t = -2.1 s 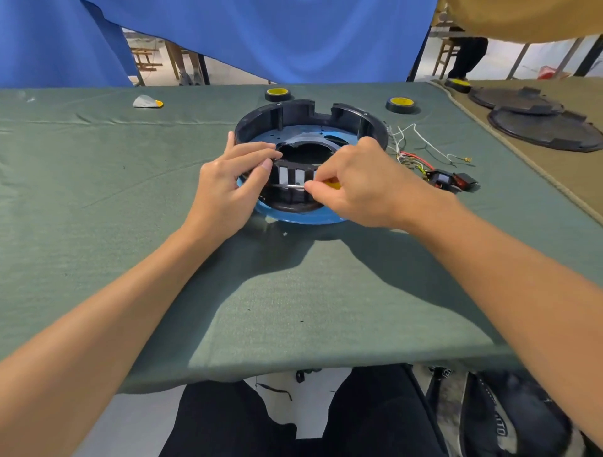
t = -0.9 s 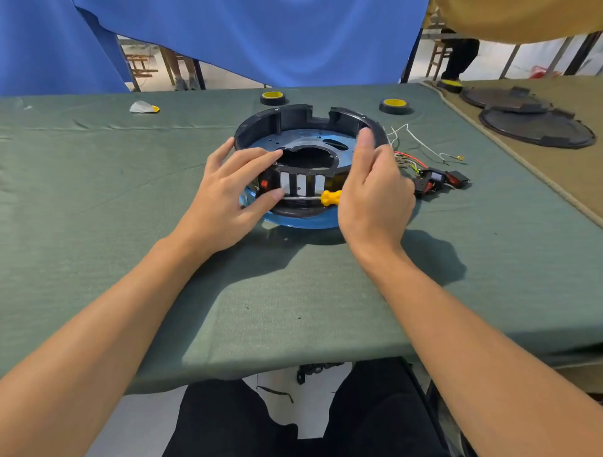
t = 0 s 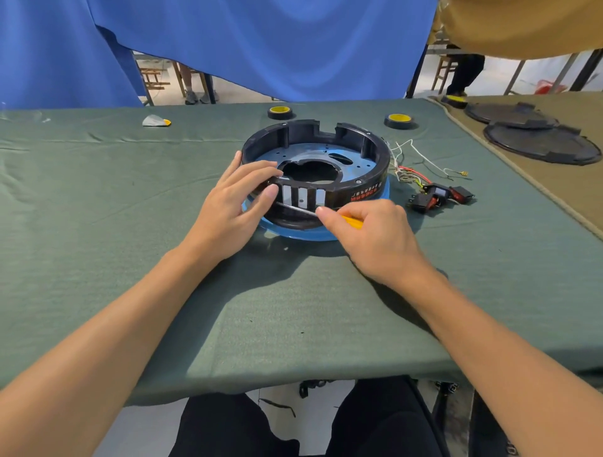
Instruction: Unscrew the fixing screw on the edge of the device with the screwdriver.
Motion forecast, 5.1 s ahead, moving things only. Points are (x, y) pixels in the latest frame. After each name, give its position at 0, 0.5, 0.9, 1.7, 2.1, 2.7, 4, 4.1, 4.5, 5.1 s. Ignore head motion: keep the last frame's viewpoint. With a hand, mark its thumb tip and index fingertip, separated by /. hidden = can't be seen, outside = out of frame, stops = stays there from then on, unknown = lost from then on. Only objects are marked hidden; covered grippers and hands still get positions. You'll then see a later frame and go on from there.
round blue and black appliance housing: (316, 179) (313, 179) (312, 178) (298, 174) (288, 171) (254, 174) (220, 205) (219, 206) (211, 209) (210, 210)
yellow-handled screwdriver: (337, 219) (331, 210) (336, 208) (333, 194) (333, 193) (337, 201) (333, 207) (330, 207) (311, 211) (324, 203)
left hand: (270, 185)/(279, 175) (266, 181)/(279, 175) (264, 172)/(282, 168) (263, 170)/(280, 168) (259, 169)/(275, 167) (268, 174)/(265, 176) (308, 190)/(293, 143) (307, 193)/(293, 144) (302, 193)/(288, 143) (298, 192)/(285, 144)
right hand: (319, 205)/(334, 234) (319, 199)/(338, 222) (319, 202)/(335, 223) (312, 203)/(346, 205) (306, 199)/(333, 209) (319, 199)/(350, 216) (329, 199)/(331, 220) (324, 201)/(325, 215) (307, 214)/(316, 191) (323, 201)/(313, 216)

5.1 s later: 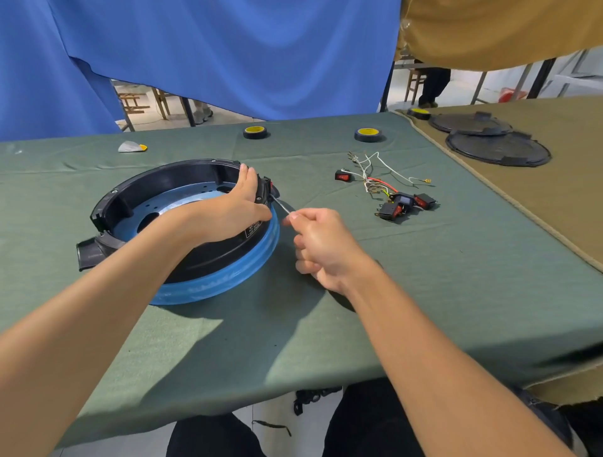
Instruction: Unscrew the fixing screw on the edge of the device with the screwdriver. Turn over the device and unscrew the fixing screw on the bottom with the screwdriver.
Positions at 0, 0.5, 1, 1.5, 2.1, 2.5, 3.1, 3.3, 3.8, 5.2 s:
round blue and black appliance housing: (184, 232) (185, 229) (186, 231) (184, 235) (208, 219) (217, 216) (244, 222) (245, 222) (244, 213) (278, 128)
yellow-handled screwdriver: (294, 218) (282, 217) (293, 217) (287, 213) (334, 181) (342, 186) (329, 168) (328, 180) (297, 202) (373, 153)
left hand: (269, 209)/(255, 164) (276, 204)/(258, 164) (271, 207)/(253, 164) (272, 209)/(255, 167) (262, 220)/(279, 171) (261, 226)/(285, 177) (296, 229)/(319, 180) (282, 204)/(277, 196) (252, 246)/(212, 230) (195, 57)/(201, 73)
right hand: (294, 216)/(285, 231) (278, 225)/(281, 216) (289, 216)/(288, 231) (284, 211)/(283, 219) (324, 188)/(327, 180) (344, 186)/(345, 182) (294, 160)/(302, 164) (301, 184)/(306, 170) (258, 235)/(286, 217) (342, 145)/(346, 157)

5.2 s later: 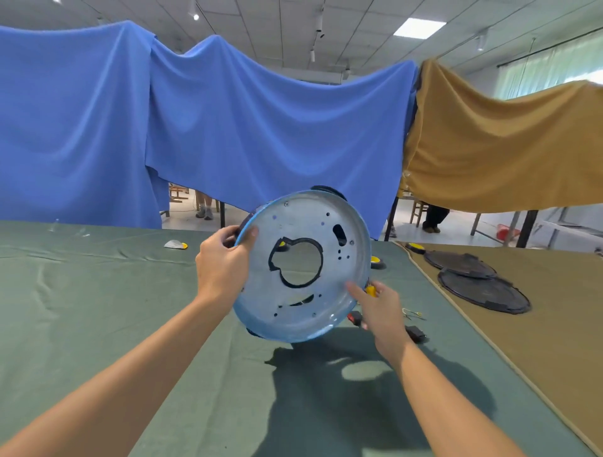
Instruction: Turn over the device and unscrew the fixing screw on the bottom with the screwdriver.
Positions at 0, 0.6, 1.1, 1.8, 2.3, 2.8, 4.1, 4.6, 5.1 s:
round blue and black appliance housing: (301, 265) (296, 297) (292, 327) (283, 331) (283, 350) (280, 355) (275, 350) stops
yellow-handled screwdriver: (370, 289) (373, 279) (360, 292) (353, 300) (341, 293) (328, 287) (336, 277) (330, 276) (321, 277)
left hand: (257, 223)/(257, 229) (235, 280)/(229, 287) (278, 298)/(262, 261) (311, 343)/(304, 303) (313, 359)/(318, 312) (320, 349)/(318, 307) (309, 329)/(318, 311) (308, 334)/(318, 311) (307, 334)/(317, 311)
right hand: (347, 280)/(349, 288) (352, 287)/(363, 290) (346, 309)/(347, 308) (360, 319)/(362, 315) (321, 303)/(350, 304) (319, 305)/(313, 301) (329, 266)/(335, 270) (312, 255)/(342, 265) (302, 270)/(324, 271)

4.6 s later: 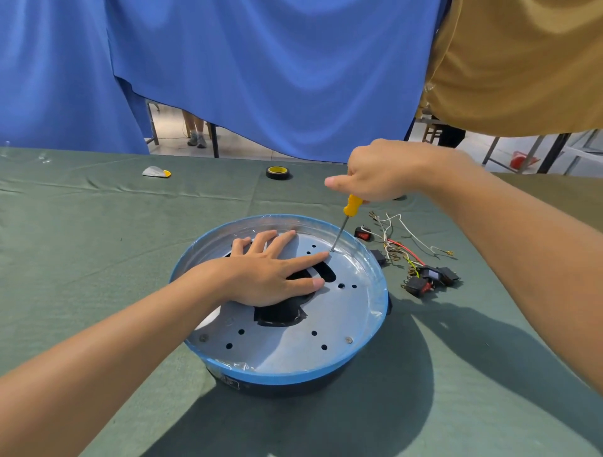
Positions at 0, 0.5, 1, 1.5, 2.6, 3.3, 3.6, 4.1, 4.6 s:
yellow-handled screwdriver: (351, 209) (338, 211) (345, 209) (347, 210) (343, 206) stops
left hand: (321, 284)/(332, 253) (320, 284)/(331, 254) (320, 282)/(331, 253) (330, 278)/(333, 249) stops
right hand: (326, 181)/(366, 195) (313, 202)/(343, 204) (344, 212)/(343, 201) (333, 207)/(353, 208) (328, 190)/(357, 192) (318, 185)/(360, 189) (332, 196)/(341, 192) (326, 194)/(335, 192) (312, 181)/(353, 187)

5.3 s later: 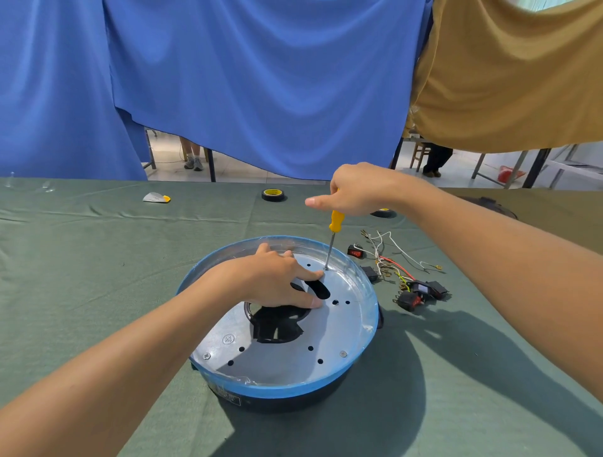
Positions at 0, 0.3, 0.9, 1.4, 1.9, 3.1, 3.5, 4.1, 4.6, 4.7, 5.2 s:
right hand: (308, 201)/(342, 207) (311, 204)/(345, 209) (320, 210)/(340, 207) (302, 197)/(345, 208) (322, 211)/(340, 210) (329, 217)/(337, 210) (315, 215)/(350, 212) (326, 212)/(346, 210) (325, 208)/(331, 207) (308, 203)/(337, 208) (312, 201)/(334, 206)

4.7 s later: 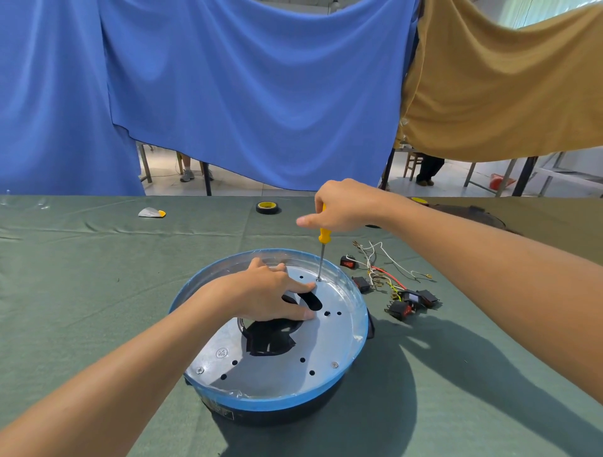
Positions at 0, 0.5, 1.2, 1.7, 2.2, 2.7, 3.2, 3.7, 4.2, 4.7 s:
right hand: (299, 217)/(328, 221) (303, 215)/(325, 219) (307, 217)/(333, 220) (314, 224)/(327, 219) (305, 213)/(342, 218) (303, 221)/(341, 219) (319, 230)/(335, 220) (319, 231)/(334, 224) (316, 226)/(326, 223) (307, 224)/(327, 221)

